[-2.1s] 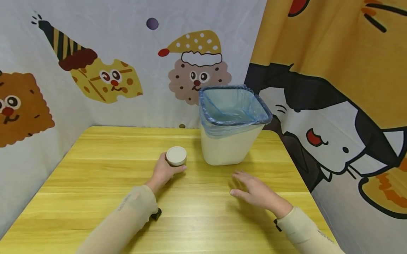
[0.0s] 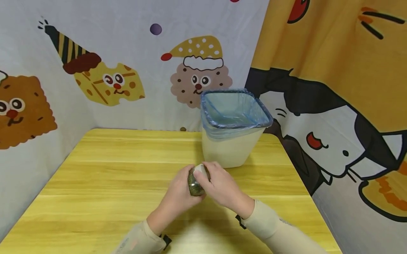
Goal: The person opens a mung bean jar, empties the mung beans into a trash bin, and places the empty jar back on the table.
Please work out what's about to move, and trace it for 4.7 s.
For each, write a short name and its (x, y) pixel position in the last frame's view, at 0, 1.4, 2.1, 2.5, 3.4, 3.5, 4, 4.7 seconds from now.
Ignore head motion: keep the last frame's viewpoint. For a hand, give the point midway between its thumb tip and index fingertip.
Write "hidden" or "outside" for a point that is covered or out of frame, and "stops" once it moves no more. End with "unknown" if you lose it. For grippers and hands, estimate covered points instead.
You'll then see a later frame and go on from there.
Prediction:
green mung beans: (195, 186) (197, 179) (193, 183) (189, 182) (198, 179) (198, 178) (192, 184) (188, 181)
left hand: (201, 181) (208, 176) (197, 170) (192, 168) (197, 163) (198, 163) (200, 172) (193, 170)
right hand: (198, 168) (206, 163) (200, 168) (197, 171) (202, 165) (202, 164) (201, 172) (196, 175)

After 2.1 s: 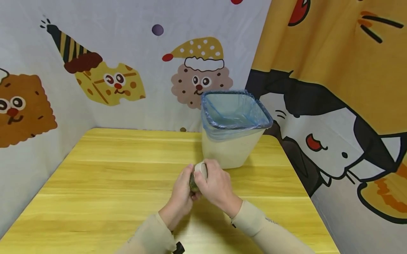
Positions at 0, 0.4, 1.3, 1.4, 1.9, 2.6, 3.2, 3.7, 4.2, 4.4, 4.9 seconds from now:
small clear jar: (195, 181) (191, 179) (196, 175) (196, 175) (194, 181) (189, 179) (189, 183) (190, 182) (190, 184) (190, 184) (181, 182)
round white jar lid: (202, 171) (200, 173) (206, 169) (205, 169) (202, 177) (199, 175) (201, 177) (201, 179) (202, 181) (207, 176) (246, 164)
green mung beans: (193, 183) (189, 182) (198, 179) (198, 178) (193, 184) (188, 181) (188, 184) (189, 184) (188, 186) (192, 186) (183, 183)
left hand: (198, 170) (192, 168) (197, 163) (198, 164) (200, 172) (193, 170) (194, 173) (199, 184) (198, 186) (197, 187) (186, 183)
right hand: (200, 168) (197, 171) (202, 165) (202, 164) (201, 173) (197, 175) (197, 176) (196, 180) (197, 183) (203, 177) (243, 164)

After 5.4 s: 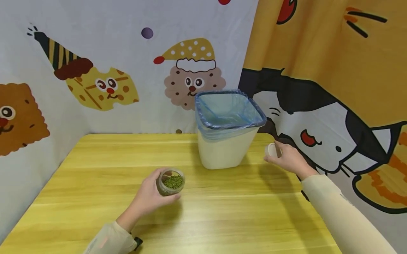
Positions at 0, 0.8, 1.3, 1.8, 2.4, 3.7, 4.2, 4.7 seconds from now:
small clear jar: (170, 182) (168, 184) (168, 183) (164, 180) (157, 164) (183, 115) (201, 92) (208, 90)
round white jar lid: (273, 151) (270, 159) (269, 161) (268, 162) (268, 162) hidden hidden hidden
green mung beans: (172, 183) (170, 184) (170, 184) (166, 181) (159, 165) (186, 118) (205, 98) (212, 96)
left hand: (176, 183) (174, 184) (174, 184) (171, 181) (162, 165) (187, 117) (203, 94) (209, 90)
right hand: (271, 149) (271, 159) (270, 161) (271, 154) (265, 140) (236, 137) stops

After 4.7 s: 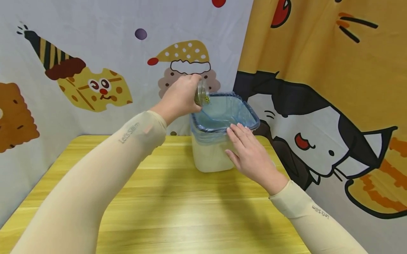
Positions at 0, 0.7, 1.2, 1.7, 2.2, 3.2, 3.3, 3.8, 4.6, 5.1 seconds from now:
small clear jar: (201, 92) (203, 92) (205, 86) (206, 81) (208, 81) (211, 84) (212, 85) hidden hidden (185, 92)
green mung beans: (205, 99) (210, 105) (210, 103) (210, 100) (210, 100) (210, 102) (211, 102) (210, 106) hidden hidden
left hand: (202, 93) (203, 94) (203, 87) (204, 82) (207, 74) (212, 74) (213, 73) (216, 77) (223, 90) (189, 92)

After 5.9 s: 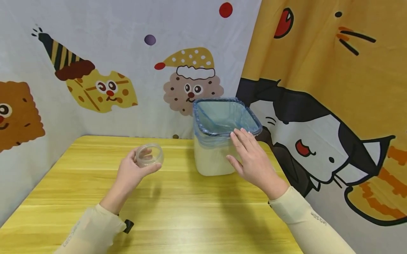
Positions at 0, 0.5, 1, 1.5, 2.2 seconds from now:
small clear jar: (149, 157) (151, 171) (154, 176) (155, 181) (163, 174)
left hand: (155, 155) (156, 170) (159, 175) (159, 181) (165, 175)
right hand: (230, 146) (230, 145) (237, 151) (251, 167) (244, 185)

